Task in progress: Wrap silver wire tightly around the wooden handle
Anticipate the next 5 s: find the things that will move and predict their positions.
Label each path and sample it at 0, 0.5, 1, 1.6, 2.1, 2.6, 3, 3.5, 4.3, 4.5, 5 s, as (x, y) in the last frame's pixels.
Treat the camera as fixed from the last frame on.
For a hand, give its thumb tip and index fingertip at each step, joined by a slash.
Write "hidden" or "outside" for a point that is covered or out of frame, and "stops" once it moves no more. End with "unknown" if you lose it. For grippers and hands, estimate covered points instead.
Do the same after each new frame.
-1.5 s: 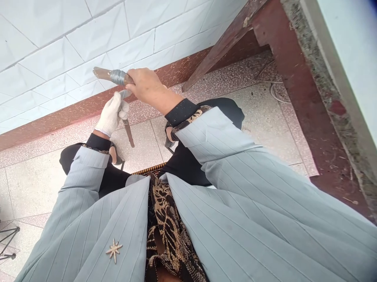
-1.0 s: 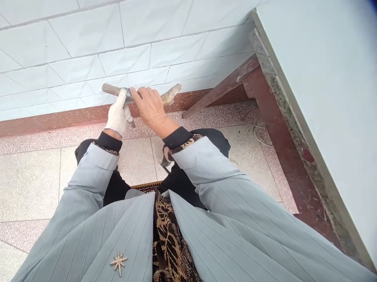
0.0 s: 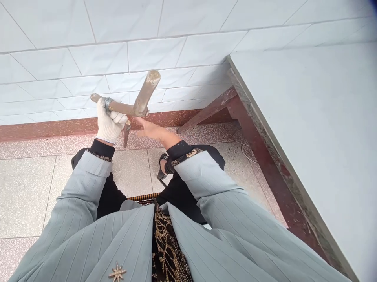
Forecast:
straight reddish-brown wooden handle: (127, 133) (147, 132) (148, 142) (147, 149) (144, 142) (147, 133) (153, 129) (155, 137) (167, 132) (161, 137) (150, 134)
bent wooden branch spool: (128, 108) (114, 127) (125, 155) (126, 154) (127, 158) (131, 160) (129, 164) (125, 160) (127, 164) (127, 161) (125, 158)
silver wire: (108, 105) (105, 109) (122, 146) (125, 137) (121, 128) (133, 136) (135, 143) (129, 137) (137, 141) (134, 146) (130, 138)
left hand: (101, 94)/(110, 108) (95, 94)/(111, 109) (124, 139)/(120, 141) (125, 131)/(126, 130) (119, 121)/(120, 118) (131, 138)/(134, 139) (133, 147)/(135, 149) (128, 137)/(130, 139) (133, 147)/(134, 149) (131, 144)/(133, 146) (129, 141)/(132, 143)
right hand: (134, 134)/(126, 122) (136, 110)/(136, 114) (126, 129)/(133, 133) (126, 143)/(128, 144) (123, 133)/(125, 136) (128, 118)/(133, 123) (143, 128)/(143, 130) (140, 144)/(137, 144) (144, 141)/(146, 139) (143, 150)/(143, 149) (139, 136)/(133, 135)

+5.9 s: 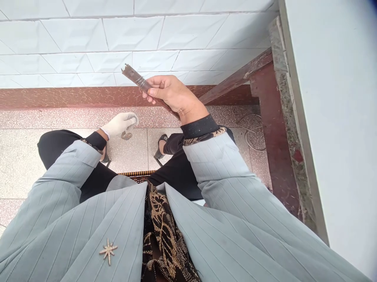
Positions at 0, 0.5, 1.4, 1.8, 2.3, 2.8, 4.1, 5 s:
straight reddish-brown wooden handle: (154, 94) (154, 91) (153, 100) (153, 103) (159, 119) (154, 90) (151, 100) (147, 119)
bent wooden branch spool: (126, 136) (131, 132) (132, 135) (130, 140) (134, 138) (132, 136) (126, 141) (126, 137)
silver wire: (136, 118) (127, 110) (128, 112) (135, 118) (132, 123) (134, 114) (136, 121) (128, 114)
left hand: (135, 120)/(136, 124) (129, 114)/(129, 118) (125, 113)/(128, 116) (133, 120)/(135, 124) (130, 124)/(130, 128) (133, 118)/(135, 123) (133, 123)/(133, 127) (127, 116)/(129, 118)
right hand: (135, 92)/(137, 98) (136, 84)/(139, 92) unknown

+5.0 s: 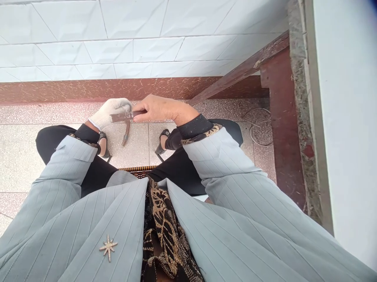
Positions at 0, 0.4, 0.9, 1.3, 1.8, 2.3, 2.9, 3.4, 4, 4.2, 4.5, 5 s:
straight reddish-brown wooden handle: (148, 113) (166, 91) (151, 118) (162, 82) (173, 106) (159, 87) (177, 107) (160, 104) (174, 110) (168, 113) (164, 113) (175, 95)
bent wooden branch spool: (127, 132) (124, 136) (117, 135) (121, 136) (118, 140) (118, 139) (123, 135) (125, 133) (126, 138) (124, 137) (122, 137) (126, 140)
silver wire: (129, 108) (138, 114) (130, 107) (138, 109) (134, 112) (135, 108) (135, 110) (138, 114) (139, 121) (137, 119) (138, 117) (142, 119)
left hand: (127, 110)/(129, 113) (134, 116)/(136, 121) (129, 110)/(130, 114) (134, 115)/(136, 120) (131, 113)/(134, 118) (132, 112)/(135, 116) (132, 112)/(136, 115) (138, 114)/(138, 118) (136, 122)/(135, 126) (136, 120)/(136, 124) (136, 118)/(137, 122) (139, 123)/(139, 127)
right hand: (135, 118)/(137, 120) (147, 91)/(150, 95) (139, 123)/(144, 124) (147, 69)/(154, 82) (150, 116)/(154, 117) (143, 86)/(146, 94) (154, 122)/(153, 123) (149, 111)/(152, 114) (152, 125)/(155, 126) (150, 128)/(153, 130) (150, 125)/(154, 127) (151, 98)/(153, 101)

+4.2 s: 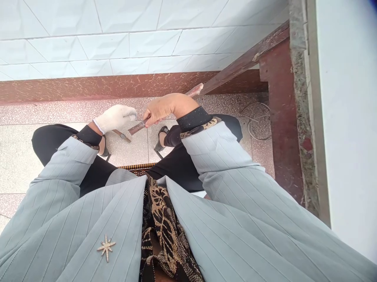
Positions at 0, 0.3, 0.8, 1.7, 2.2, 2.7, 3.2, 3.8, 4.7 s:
straight reddish-brown wooden handle: (166, 110) (162, 109) (172, 91) (157, 101) (163, 99) (156, 114) (155, 97) (156, 113) (170, 105)
bent wooden branch spool: (122, 136) (120, 135) (124, 138) (128, 129) (121, 141) (121, 139) (121, 137) (123, 142) (129, 144)
silver wire: (135, 117) (135, 114) (140, 117) (135, 113) (141, 121) (129, 106) (137, 114) stops
left hand: (133, 118)/(133, 122) (133, 116)/(134, 120) (137, 121)/(137, 125) (134, 115)/(135, 118) (138, 124)/(139, 127) (127, 108)/(129, 112) (135, 118)/(136, 122) (132, 114)/(133, 119) (133, 116)/(135, 120)
right hand: (148, 126)/(151, 127) (147, 122)/(152, 124) (148, 94)/(151, 97) (142, 109)/(147, 111) (141, 98)/(145, 100) (145, 125)/(143, 128) (138, 101)/(138, 101) (143, 124)/(148, 125) (148, 116)/(151, 118)

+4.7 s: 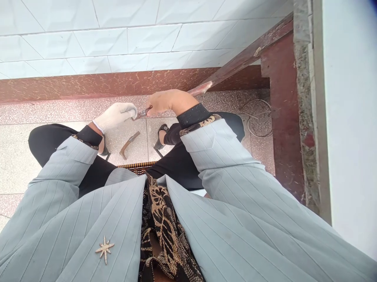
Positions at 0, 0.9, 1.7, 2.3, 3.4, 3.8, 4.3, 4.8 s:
straight reddish-brown wooden handle: (170, 103) (165, 92) (153, 103) (166, 109) (172, 97) (153, 112) (168, 91) (157, 106)
bent wooden branch spool: (128, 143) (133, 144) (136, 142) (135, 144) (138, 140) (137, 138) (138, 139) (135, 137)
silver wire: (134, 112) (138, 115) (134, 114) (136, 119) (131, 112) (122, 101) (140, 116) (131, 110)
left hand: (132, 114)/(134, 119) (137, 118)/(137, 122) (134, 112)/(133, 116) (134, 121)/(133, 125) (129, 114)/(130, 119) (121, 103)/(120, 107) (137, 119)/(137, 124) (129, 111)/(129, 115)
right hand: (148, 115)/(150, 116) (143, 92)/(147, 96) (143, 112)/(149, 113) (149, 124)/(153, 124) (148, 105)/(152, 104) (142, 122)/(148, 123) (147, 92)/(149, 97) (145, 120)/(151, 120)

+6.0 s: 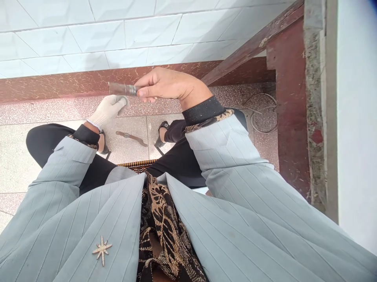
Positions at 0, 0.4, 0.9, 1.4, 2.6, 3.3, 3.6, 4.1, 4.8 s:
straight reddish-brown wooden handle: (150, 92) (155, 83) (163, 94) (176, 76) (174, 64) (163, 100) (172, 86) (164, 101) (166, 79)
bent wooden branch spool: (131, 138) (129, 136) (134, 125) (137, 123) (129, 118) (117, 123) (117, 124) (118, 124) (133, 125)
silver wire: (125, 101) (137, 110) (129, 93) (135, 101) (138, 94) (133, 101) (138, 110) (134, 106) (142, 113)
left hand: (126, 104)/(128, 110) (135, 117)/(137, 121) (129, 94)/(129, 101) (133, 104)/(134, 108) (135, 104)/(137, 110) (131, 102)/(132, 107) (137, 113)/(137, 118) (132, 107)/(133, 112) (142, 115)/(141, 122)
right hand: (134, 100)/(143, 104) (131, 82)/(139, 91) (146, 109)/(145, 113) (148, 83)/(151, 88) (151, 56)/(157, 69) (149, 112)/(152, 115) (149, 89)/(149, 94) (145, 115)/(148, 117) (146, 76)/(151, 84)

